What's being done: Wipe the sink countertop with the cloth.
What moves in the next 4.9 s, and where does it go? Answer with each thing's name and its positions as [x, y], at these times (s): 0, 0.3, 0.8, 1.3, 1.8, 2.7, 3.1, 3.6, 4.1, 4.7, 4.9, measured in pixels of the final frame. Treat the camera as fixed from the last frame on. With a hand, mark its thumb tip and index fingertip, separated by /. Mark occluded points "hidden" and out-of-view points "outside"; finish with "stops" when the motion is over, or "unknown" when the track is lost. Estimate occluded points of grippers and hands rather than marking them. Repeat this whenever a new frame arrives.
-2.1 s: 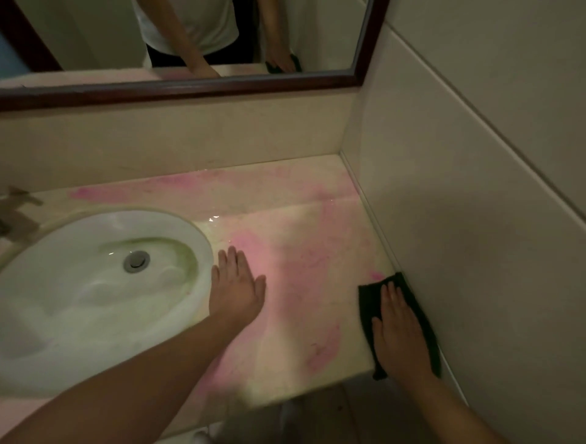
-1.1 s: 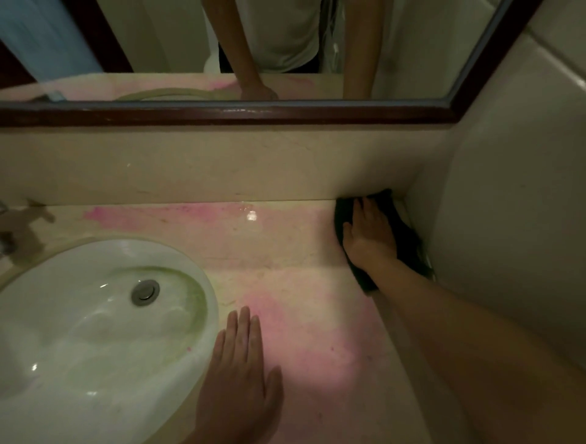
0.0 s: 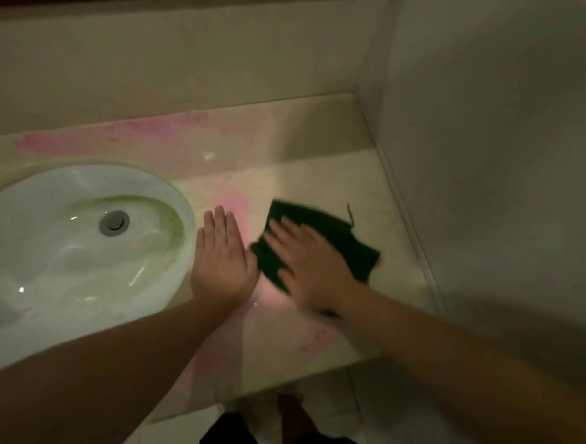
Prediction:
dark green cloth: [313, 255] [383, 252] [363, 313] [349, 318] [347, 326] [211, 349] [287, 286] [331, 246] [256, 225] [303, 135] [271, 132]
left hand: [248, 248]/[227, 217] [249, 245]/[226, 213] [213, 315]/[194, 275] [211, 313]/[193, 273] [210, 314]/[193, 274] [123, 357]/[122, 331] [122, 356]/[114, 324] [221, 309]/[197, 271] [234, 275]/[212, 234] [331, 147]/[325, 117] [293, 137]/[287, 108]
right hand: [280, 272]/[270, 233] [352, 238]/[363, 208] [337, 307]/[349, 271] [317, 313]/[340, 274] [310, 330]/[328, 291] [162, 377]/[162, 327] [251, 273]/[274, 239] [297, 228]/[326, 199] [240, 200]/[242, 167] [331, 180]/[342, 156] [323, 177]/[343, 156]

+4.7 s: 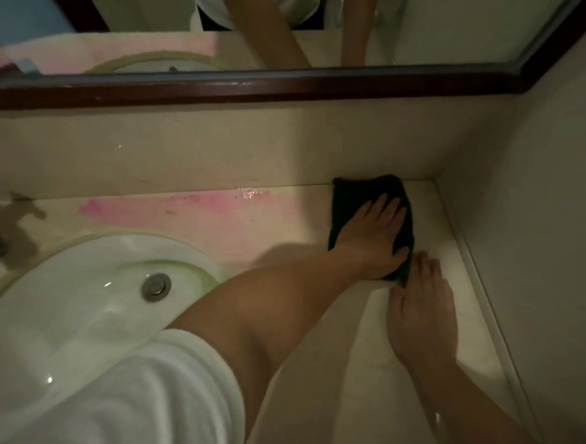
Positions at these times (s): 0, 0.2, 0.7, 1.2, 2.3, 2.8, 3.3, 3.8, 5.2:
dark green cloth: [371, 226] [335, 219] [288, 234] [214, 223] [75, 202] [46, 172] [72, 218] [151, 215] [132, 217]
left hand: [404, 247]/[399, 209] [362, 231]/[356, 195] [318, 254]/[309, 212] [237, 233]/[232, 202] [66, 200]/[50, 194] [0, 137]/[24, 164] [91, 206]/[70, 201] [172, 206]/[129, 200] [158, 212]/[119, 198]
right hand: [404, 290]/[417, 259] [393, 284]/[417, 258] [390, 282]/[417, 259] [265, 236]/[286, 204] [236, 220]/[262, 194] [234, 220]/[262, 194] stops

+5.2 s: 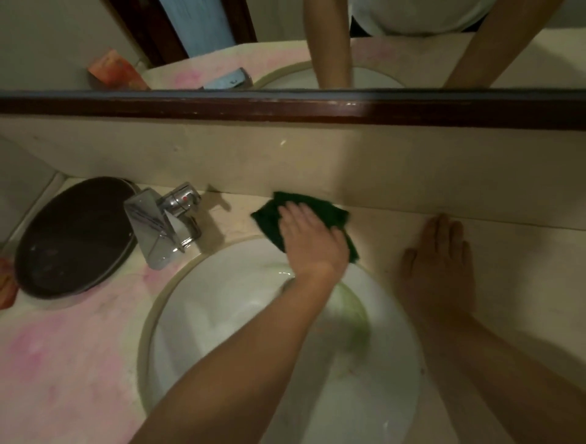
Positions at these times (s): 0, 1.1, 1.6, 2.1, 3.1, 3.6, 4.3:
dark green cloth: [304, 225] [327, 256] [332, 284] [315, 294] [257, 232] [403, 260] [435, 273]
left hand: [330, 224]/[295, 204] [299, 229]/[329, 230] [331, 265]/[333, 259] [269, 286]/[280, 282] [252, 217]/[235, 198] [405, 246]/[396, 212] [369, 216]/[361, 214]
right hand: [416, 253]/[442, 227] [390, 242]/[397, 223] [349, 265]/[343, 262] [386, 289]/[368, 297] [442, 280]/[454, 252] [457, 283]/[464, 252] [457, 268]/[469, 233]

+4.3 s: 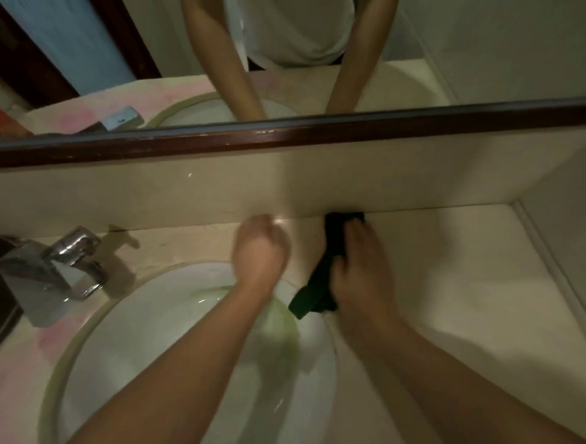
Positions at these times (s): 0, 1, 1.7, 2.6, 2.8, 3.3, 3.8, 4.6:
dark green cloth: [331, 264] [399, 318] [492, 261] [521, 412] [482, 391] outside [370, 365] outside
left hand: [271, 226]/[267, 225] [262, 240]/[230, 226] [350, 258]/[320, 234] [368, 306]/[348, 268] [379, 368]/[365, 328] outside [380, 369]/[352, 331] outside
right hand: [345, 256]/[350, 225] [389, 318]/[378, 277] [502, 257]/[524, 232] [515, 403]/[501, 356] [474, 386]/[468, 342] outside/[496, 403] outside/[523, 397] outside/[524, 395]

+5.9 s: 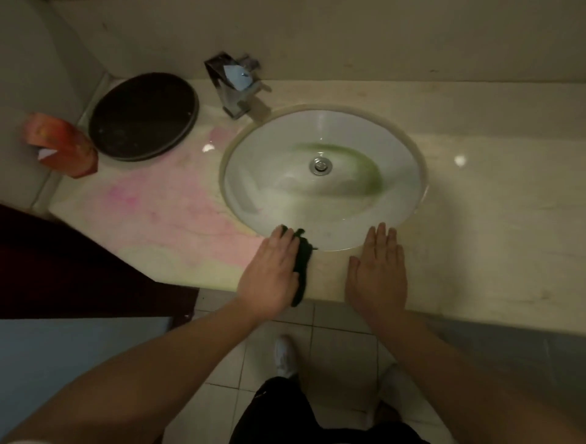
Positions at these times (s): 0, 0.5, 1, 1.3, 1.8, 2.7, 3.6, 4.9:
dark green cloth: [295, 264] [297, 262] [223, 247] [216, 245] [116, 242] [159, 192] [180, 222] [165, 192]
left hand: [295, 274]/[293, 240] [304, 275]/[300, 237] [226, 263]/[219, 231] [229, 255]/[216, 225] [135, 242]/[100, 232] [172, 194]/[157, 176] [192, 226]/[175, 209] [105, 207]/[86, 198]
right hand: [357, 257]/[378, 230] [351, 254]/[372, 231] [347, 254]/[370, 232] [283, 250]/[297, 222] [215, 242]/[222, 215] [213, 240]/[221, 214] [215, 236]/[222, 212] [149, 183]/[145, 163]

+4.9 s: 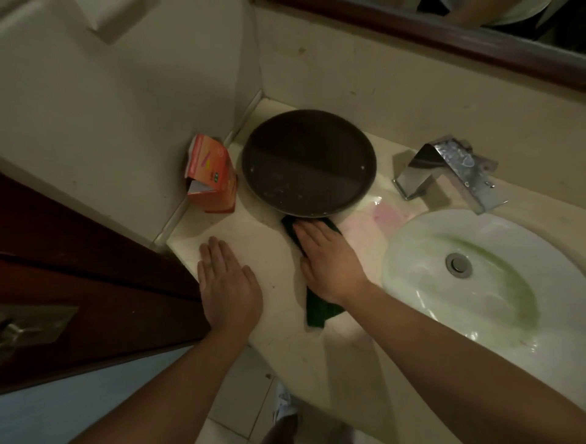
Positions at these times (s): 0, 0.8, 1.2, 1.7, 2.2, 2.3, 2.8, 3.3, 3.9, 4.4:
dark green cloth: [317, 271] [334, 259] [363, 236] [359, 292] [400, 359] [381, 350] [327, 323] [284, 272] [238, 265] [312, 356]
left hand: [241, 267]/[217, 244] [316, 215]/[312, 232] [290, 207]/[297, 218] [274, 264]/[249, 234] [271, 264]/[250, 234] [272, 264]/[251, 233] [256, 263]/[246, 232] [208, 269]/[204, 243] [186, 254]/[191, 238] [216, 247]/[215, 238]
right hand: [302, 254]/[298, 224] [303, 235]/[309, 215] [355, 221]/[369, 193] [345, 278]/[368, 251] [397, 337]/[410, 306] [377, 311]/[395, 287] [313, 318]/[330, 276] [271, 260]/[282, 223] [214, 261]/[217, 222] [311, 353]/[284, 314]

